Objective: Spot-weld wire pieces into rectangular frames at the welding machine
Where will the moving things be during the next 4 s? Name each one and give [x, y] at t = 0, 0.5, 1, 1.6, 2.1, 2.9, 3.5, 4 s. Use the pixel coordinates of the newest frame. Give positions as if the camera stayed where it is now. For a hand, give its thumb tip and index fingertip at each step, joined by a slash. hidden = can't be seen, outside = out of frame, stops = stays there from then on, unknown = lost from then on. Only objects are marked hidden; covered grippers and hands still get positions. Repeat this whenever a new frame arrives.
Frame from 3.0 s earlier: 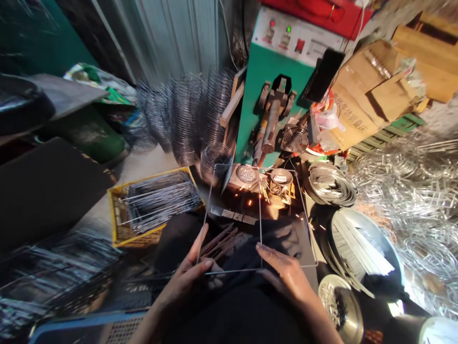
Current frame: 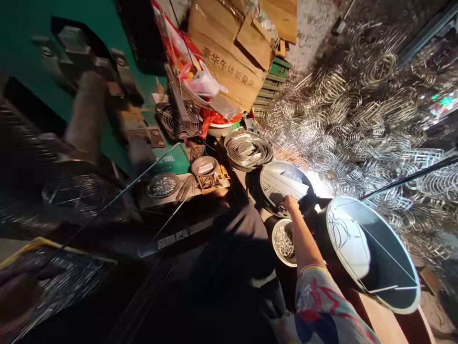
rectangular wire frame: hidden hidden [140, 244] [127, 229] [112, 226] [107, 211] [100, 211] [105, 213]
short metal pin: hidden hidden [292, 232] [170, 218] [122, 219] [122, 206] [116, 204] [121, 200]
right hand: [281, 196]/[284, 198] [280, 240]/[284, 238] [292, 231]/[292, 231] [173, 213]/[181, 216] [125, 213]/[130, 221] [120, 201]/[133, 210] [113, 200]/[128, 208] [118, 196]/[132, 206]

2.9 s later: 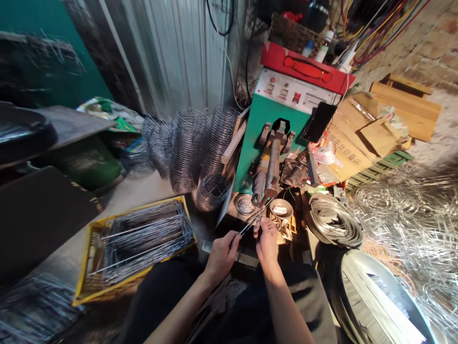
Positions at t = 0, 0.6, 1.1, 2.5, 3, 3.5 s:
rectangular wire frame: [253, 219] [251, 216] [252, 219] [211, 216] hidden hidden
left hand: [239, 236]/[242, 241] [239, 233]/[242, 239] [240, 230]/[242, 236] [196, 238]/[197, 244] unknown
right hand: [262, 217]/[261, 226] [261, 214]/[260, 223] [263, 213]/[261, 223] [224, 312]/[223, 316] [216, 325]/[213, 320] [219, 322]/[218, 320]

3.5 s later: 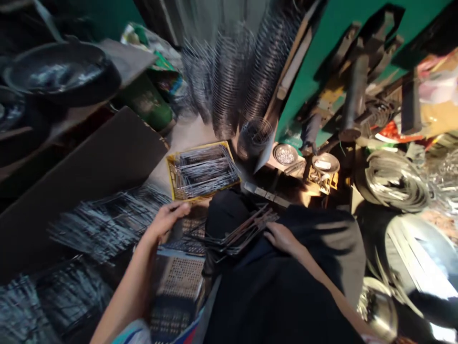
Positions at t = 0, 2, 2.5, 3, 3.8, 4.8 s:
rectangular wire frame: hidden [248, 196] [260, 215] [275, 238] [284, 221] [308, 223]
straight wire crossbar: hidden hidden hidden hidden [388, 238] [331, 226]
right hand: [266, 234]/[264, 233] [420, 287]/[419, 290] [410, 283]/[424, 291] unknown

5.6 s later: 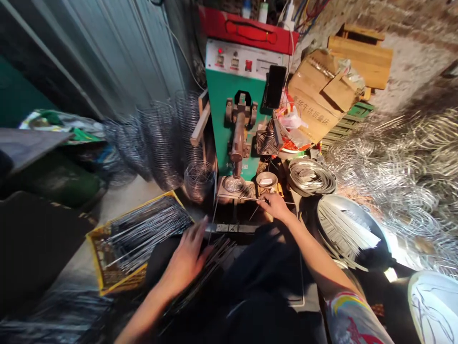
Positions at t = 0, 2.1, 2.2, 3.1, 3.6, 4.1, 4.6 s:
rectangular wire frame: [254, 247] [262, 245] [263, 242] [252, 236] [257, 236] [238, 229] [241, 231]
straight wire crossbar: [256, 209] [255, 199] [255, 197] [285, 180] [232, 222] [240, 228] [246, 229]
right hand: [258, 202]/[259, 203] [268, 202]/[269, 204] [262, 199]/[265, 200] [297, 186]/[297, 188] [243, 264]/[236, 249] [256, 271]/[243, 257] [259, 276]/[247, 263]

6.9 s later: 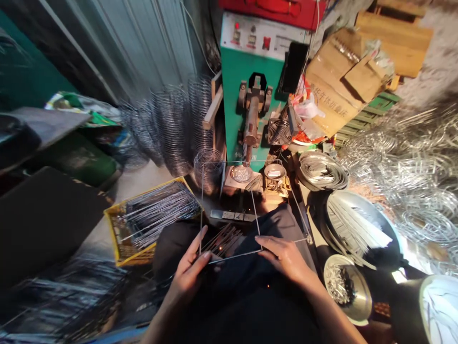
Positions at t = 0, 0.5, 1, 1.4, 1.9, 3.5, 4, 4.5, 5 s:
rectangular wire frame: [249, 208] [247, 209] [246, 172] [236, 147] [233, 140] [243, 236] [251, 216] [257, 199] [247, 185]
straight wire crossbar: [255, 210] [252, 208] [248, 173] [238, 145] [237, 139] [248, 231] hidden hidden hidden
short metal pin: hidden hidden hidden hidden hidden hidden hidden [340, 271] [326, 230]
left hand: [213, 251]/[206, 229] [208, 250]/[204, 231] [213, 204]/[207, 187] [210, 170]/[204, 158] [211, 163]/[205, 153] [178, 189]/[188, 190] unknown
right hand: [261, 254]/[252, 240] [260, 255]/[251, 245] [253, 206]/[249, 195] [255, 167]/[259, 171] [254, 161]/[258, 166] [297, 233]/[294, 234] [339, 257]/[341, 261] [340, 273]/[338, 272] [329, 232]/[327, 235]

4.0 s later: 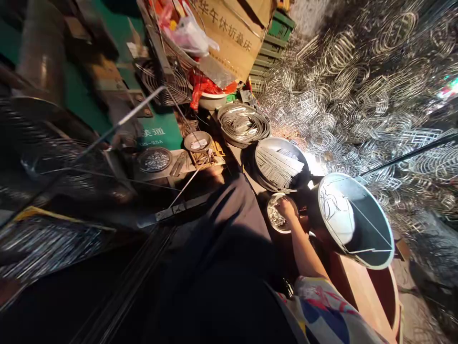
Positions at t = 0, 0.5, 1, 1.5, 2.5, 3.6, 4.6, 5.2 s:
rectangular wire frame: [149, 224] [153, 196] [123, 185] [104, 183] [93, 176] [82, 176] [90, 162] [97, 167]
short metal pin: hidden [278, 207] [254, 186] [211, 179] [110, 166] [97, 160] [109, 146] hidden
right hand: [273, 199]/[275, 200] [278, 208]/[277, 208] [256, 187]/[257, 190] [212, 184]/[219, 190] [107, 163]/[127, 170] [95, 157]/[116, 164] [101, 144]/[131, 151] [186, 179]/[196, 185]

